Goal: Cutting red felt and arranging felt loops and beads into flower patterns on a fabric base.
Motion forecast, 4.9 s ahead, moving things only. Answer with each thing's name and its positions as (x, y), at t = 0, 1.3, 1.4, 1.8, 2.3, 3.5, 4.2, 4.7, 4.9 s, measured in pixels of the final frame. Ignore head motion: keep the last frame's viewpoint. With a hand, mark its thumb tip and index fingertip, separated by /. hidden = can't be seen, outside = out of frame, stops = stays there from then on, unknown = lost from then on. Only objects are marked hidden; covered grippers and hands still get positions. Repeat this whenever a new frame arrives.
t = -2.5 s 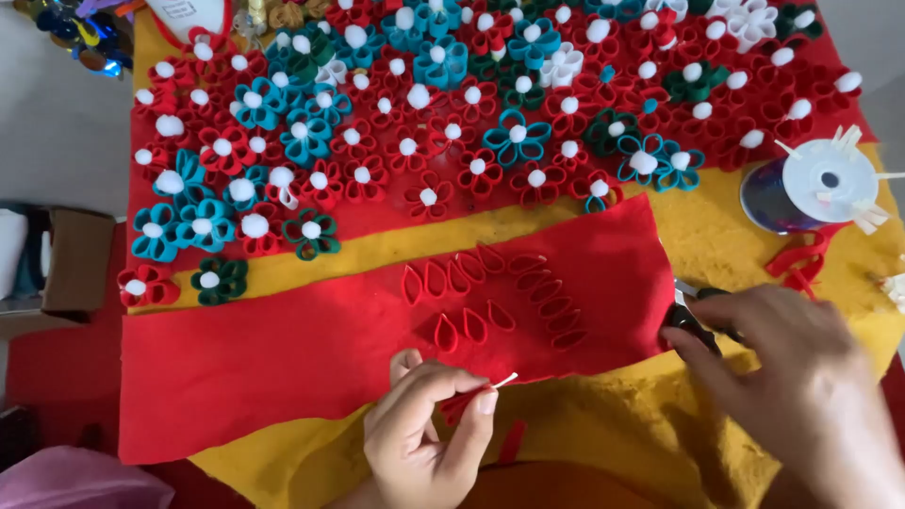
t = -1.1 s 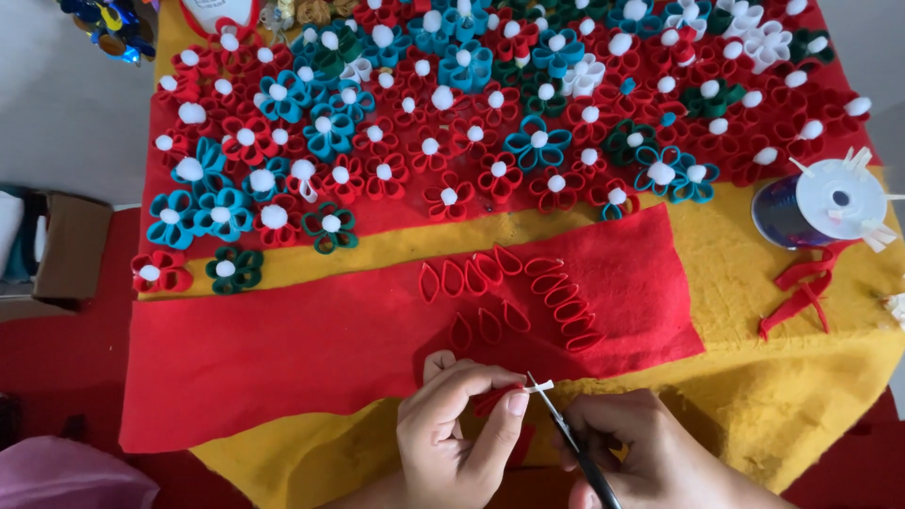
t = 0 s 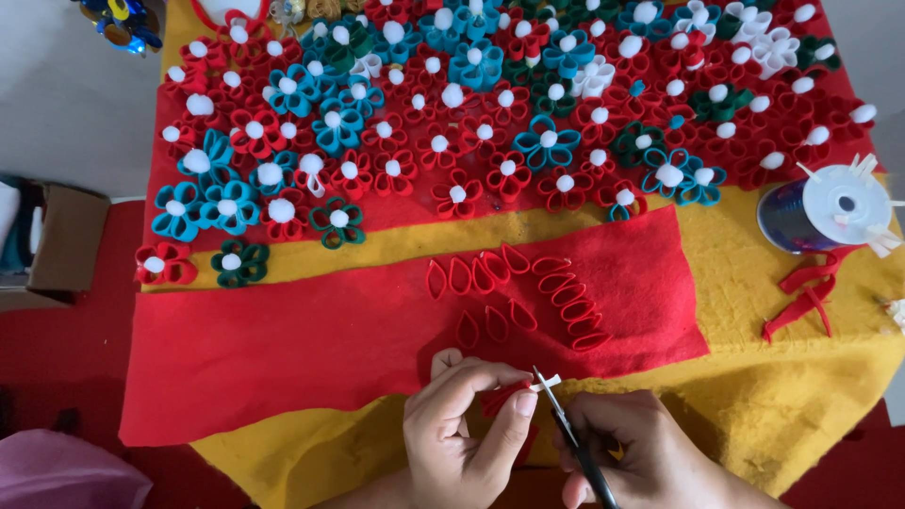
black-handled scissors: (568, 431) (574, 428) (574, 429) (575, 425) (751, 301) (729, 300) stops
bunch of red felt loops: (503, 394) (514, 394) (514, 395) (511, 393) (455, 372) (448, 365) (481, 373) stops
red felt loop: (522, 315) (522, 315) (522, 315) (522, 315) (522, 315) (544, 343) (545, 362) (537, 368) (535, 372)
left hand: (529, 391)/(524, 384) (540, 389)/(535, 386) (541, 390)/(534, 387) (539, 383)/(539, 383) (481, 366)/(484, 350) (466, 368)/(465, 344) (497, 370)/(505, 363) stops
right hand: (571, 496)/(574, 460) (578, 497)/(572, 457) (576, 497)/(573, 456) (546, 479)/(576, 458) (710, 349)/(785, 282) (535, 344)/(532, 337) (550, 357)/(532, 348) (537, 376)/(521, 353) (519, 392)/(518, 360)

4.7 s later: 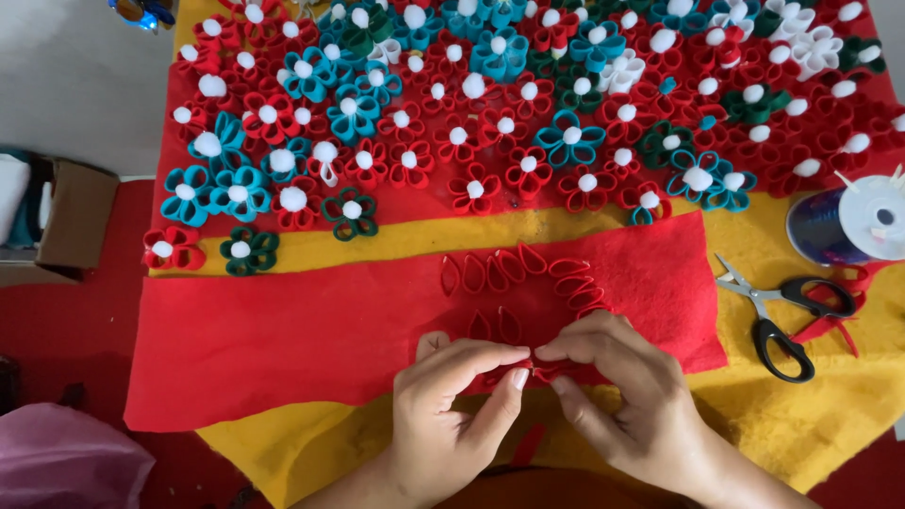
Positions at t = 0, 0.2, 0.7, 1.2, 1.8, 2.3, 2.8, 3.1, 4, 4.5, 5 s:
bunch of red felt loops: (505, 372) (504, 371) (506, 371) (510, 378) (509, 377) (509, 378) (511, 373) (510, 380) (507, 383) (511, 391) (516, 389)
right hand: (559, 378)/(544, 353) (540, 393)/(540, 361) (535, 399)/(544, 357) (553, 375)/(550, 357) (550, 375)/(549, 359) (546, 378)/(551, 363) (551, 369)/(560, 355) (555, 371)/(557, 367) (545, 375)/(554, 378) (546, 377)/(561, 375) (552, 354)/(558, 359)

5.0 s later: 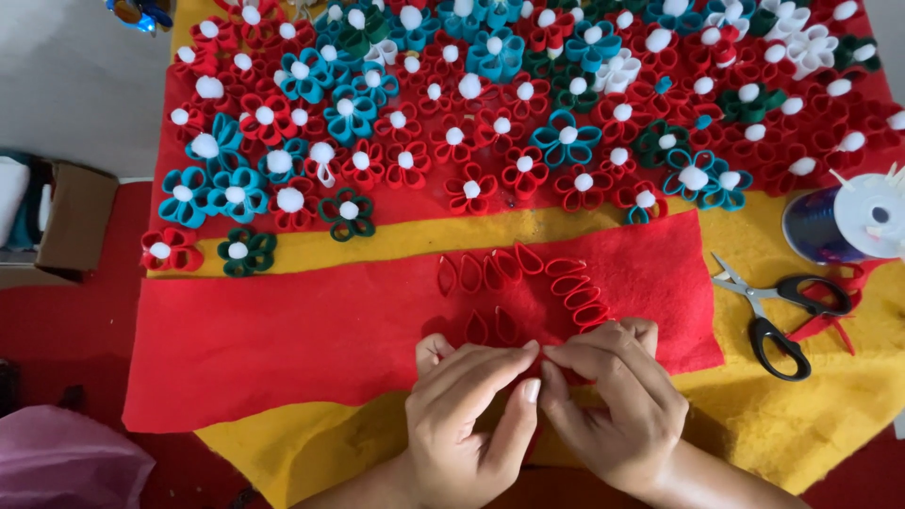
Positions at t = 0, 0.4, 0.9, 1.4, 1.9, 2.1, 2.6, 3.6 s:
bunch of red felt loops: (512, 389) (527, 369) (529, 363) (526, 366) (548, 375) (557, 385) (557, 395) (546, 398)
red felt loop: hidden (546, 370) (544, 364) (562, 392) (561, 407) (551, 406) (551, 408) hidden
left hand: (529, 382)/(533, 359) (533, 400)/(533, 329) (525, 386)/(528, 328) (502, 373)/(527, 337) (526, 380)/(527, 379) (525, 392)/(540, 392) (552, 420)/(525, 377) (530, 397)/(512, 395)
right hand: (548, 354)/(554, 359) (574, 376)/(548, 327) (560, 377)/(551, 335) (565, 375)/(561, 361) (577, 418)/(590, 393) (568, 412)/(569, 344) (564, 419)/(566, 376) (560, 405)/(554, 381)

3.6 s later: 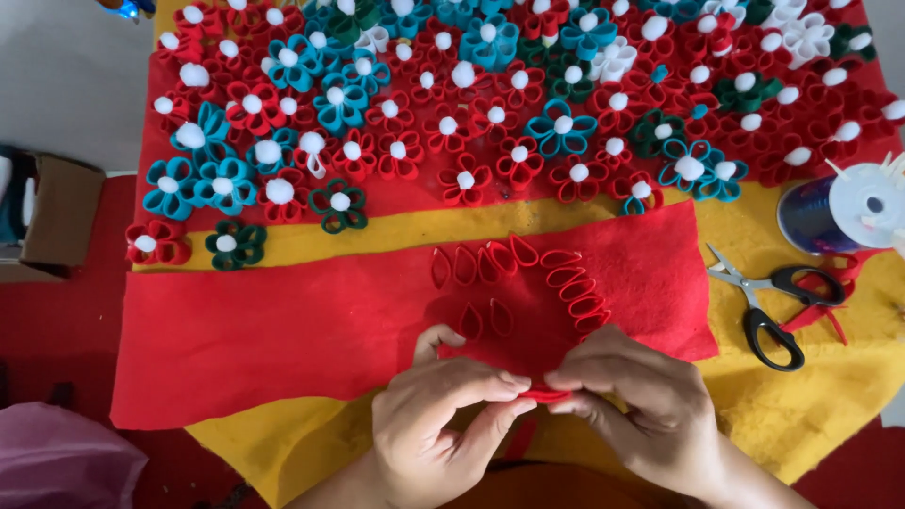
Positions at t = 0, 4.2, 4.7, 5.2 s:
left hand: (528, 394)/(510, 393) (560, 411)/(554, 386) (560, 413)/(553, 387) (555, 404)/(555, 382)

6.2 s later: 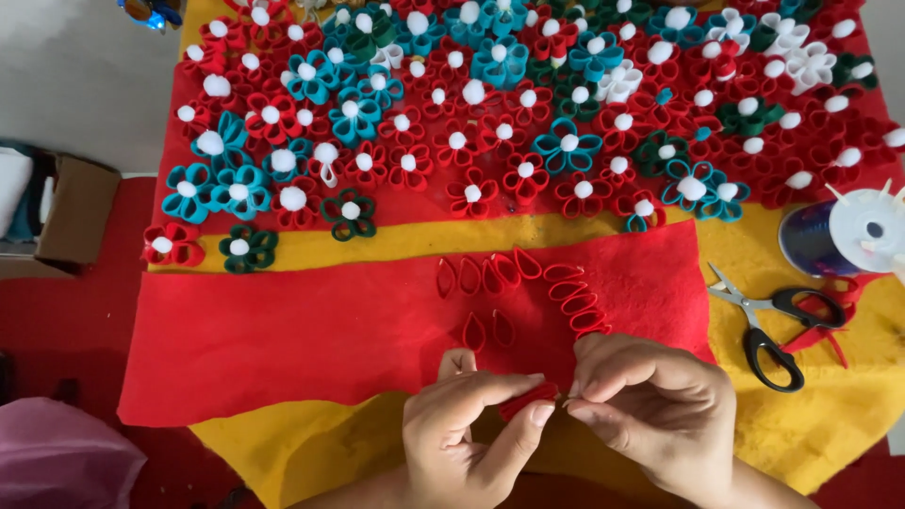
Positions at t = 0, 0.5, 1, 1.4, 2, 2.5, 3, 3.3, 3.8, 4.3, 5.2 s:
black-handled scissors: (761, 318) (761, 318) (761, 318) (761, 318) (761, 318) (761, 318) (768, 314) (775, 317) (704, 421) (604, 448) (606, 448)
bunch of red felt loops: (529, 400) (535, 409) (542, 410) (540, 402) (547, 406) (531, 417) (514, 385) (513, 386) (527, 394) (534, 406) (543, 406)
left hand: (547, 405)/(537, 384) (565, 427)/(544, 394) (567, 416)/(555, 398) (555, 401)/(553, 386) (570, 416)/(558, 389) (556, 409)/(545, 401) (535, 390)/(529, 361) (534, 393)/(529, 359) (548, 395)/(549, 373) (558, 405)/(558, 388) (568, 408)/(564, 391)
right hand: (573, 415)/(590, 404) (570, 414)/(585, 402) (585, 429)/(597, 412) (587, 427)/(605, 421) (579, 415)/(596, 407) (614, 414)/(618, 404) (780, 355)/(814, 310) (794, 353)/(815, 322) (690, 440)/(711, 396) outside/(603, 455) outside/(607, 467)

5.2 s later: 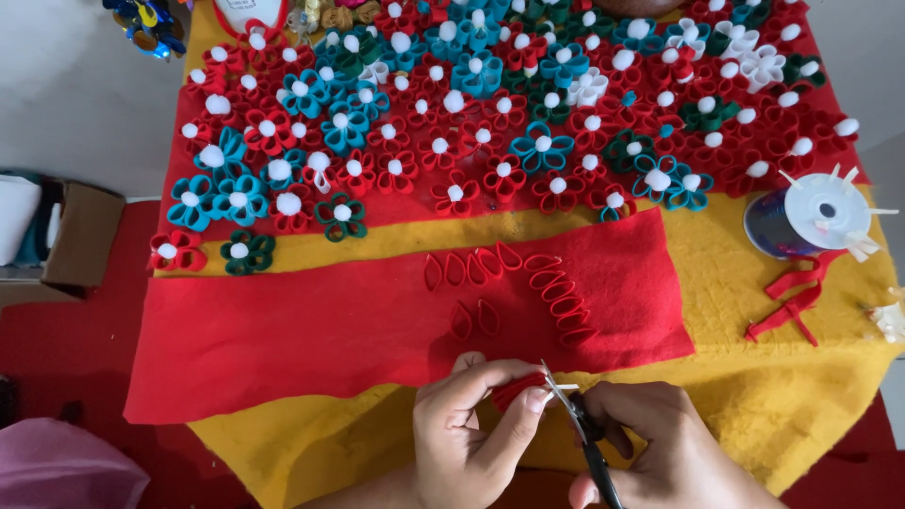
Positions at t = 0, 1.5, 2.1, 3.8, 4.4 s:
black-handled scissors: (581, 427) (732, 296) stops
bunch of red felt loops: (519, 389) (503, 387) (532, 418) (418, 315) (431, 324)
left hand: (541, 388)/(539, 374) (526, 385)/(525, 375) (554, 413)/(550, 410) (431, 323)/(427, 294) (443, 329)/(451, 310)
right hand: (579, 499)/(588, 450) (754, 317)/(761, 297) (592, 434)/(571, 427) (859, 302)/(831, 313) (494, 338)/(497, 326)

